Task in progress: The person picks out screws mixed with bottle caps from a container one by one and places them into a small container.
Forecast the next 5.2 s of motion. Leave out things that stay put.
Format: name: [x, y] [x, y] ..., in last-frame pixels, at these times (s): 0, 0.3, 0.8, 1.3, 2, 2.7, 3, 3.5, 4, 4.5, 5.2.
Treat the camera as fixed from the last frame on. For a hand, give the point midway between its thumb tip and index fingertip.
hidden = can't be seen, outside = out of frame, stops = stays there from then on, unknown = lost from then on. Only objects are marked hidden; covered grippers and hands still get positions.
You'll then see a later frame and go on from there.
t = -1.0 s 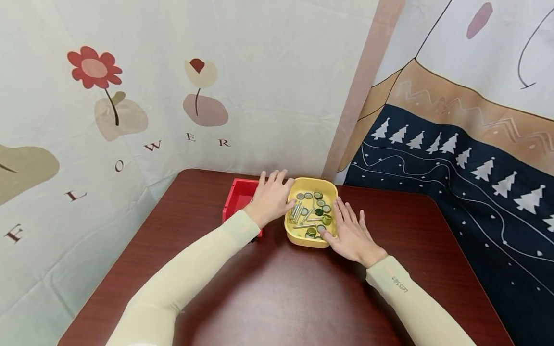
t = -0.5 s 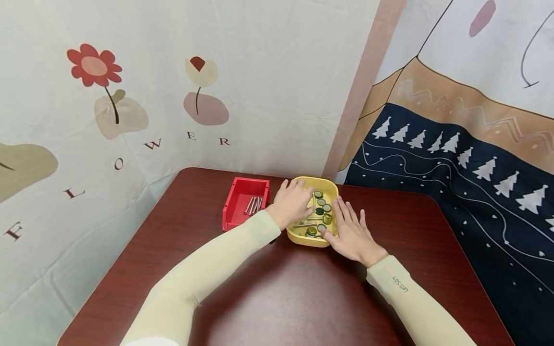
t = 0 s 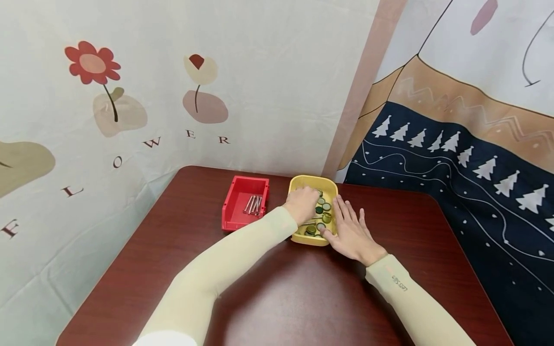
long silver screw: hidden hidden hidden hidden hidden [309, 204] [307, 201] [300, 193] [292, 190] [282, 188] [274, 188]
left hand: [308, 205] [307, 202] [308, 201] [302, 212] [309, 208] [307, 204] [305, 198] [298, 193] [288, 191] [278, 188] [269, 190]

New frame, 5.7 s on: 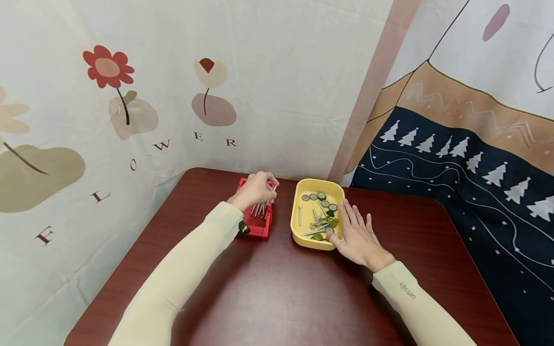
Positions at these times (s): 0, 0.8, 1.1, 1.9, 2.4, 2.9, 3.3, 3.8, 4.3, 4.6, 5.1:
long silver screw: [274, 190] [264, 191] [260, 193] [258, 199] [254, 206] hidden hidden hidden hidden hidden hidden
left hand: [268, 191] [257, 191] [254, 193] [251, 198] [250, 196] [255, 192] [262, 189] [271, 191] [286, 193] [297, 199] [312, 210]

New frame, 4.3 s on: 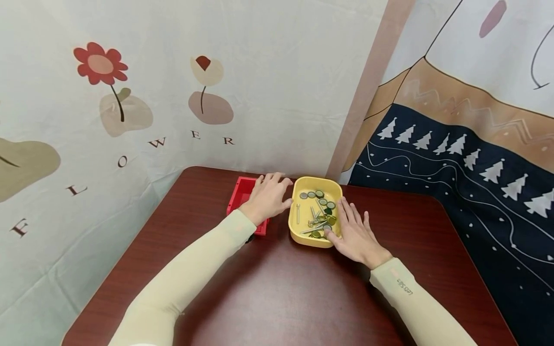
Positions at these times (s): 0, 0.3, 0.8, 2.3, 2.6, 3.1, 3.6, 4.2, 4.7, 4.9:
left hand: [284, 192] [295, 197] [310, 208] [311, 216] [310, 214] [309, 212] [311, 209] [309, 211] [310, 205] [308, 204]

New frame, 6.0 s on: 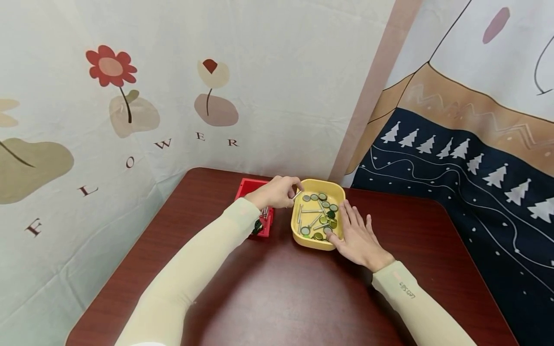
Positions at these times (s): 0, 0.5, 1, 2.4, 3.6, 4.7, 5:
long silver screw: [296, 195] [287, 193] [277, 191] [260, 196] [257, 209] hidden hidden
left hand: [291, 197] [281, 195] [271, 193] [255, 198] [256, 195] [289, 192] [303, 199]

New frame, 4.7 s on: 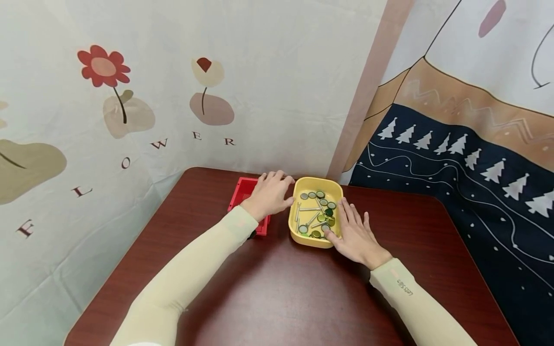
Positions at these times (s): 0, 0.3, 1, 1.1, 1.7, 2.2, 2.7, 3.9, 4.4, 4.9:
long silver screw: hidden hidden hidden hidden hidden hidden hidden [316, 205] [308, 199] [294, 196]
left hand: [286, 191] [300, 197] [313, 211] [311, 213] [312, 206] [311, 204] [309, 210] [312, 209] [305, 202] [291, 195]

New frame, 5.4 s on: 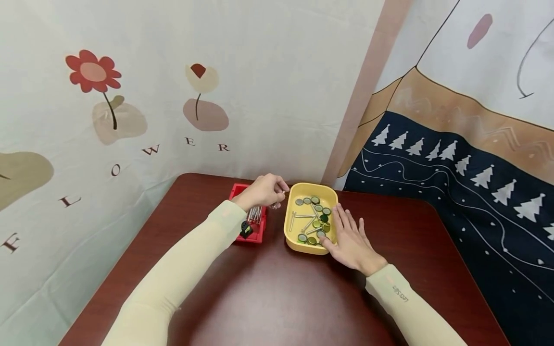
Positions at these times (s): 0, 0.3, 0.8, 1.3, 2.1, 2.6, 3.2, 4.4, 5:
long silver screw: [280, 195] [272, 196] [258, 196] [252, 199] [248, 211] hidden hidden hidden hidden
left hand: [278, 195] [268, 196] [255, 195] [247, 198] [242, 203] [251, 195] [278, 195] [313, 222] [309, 222]

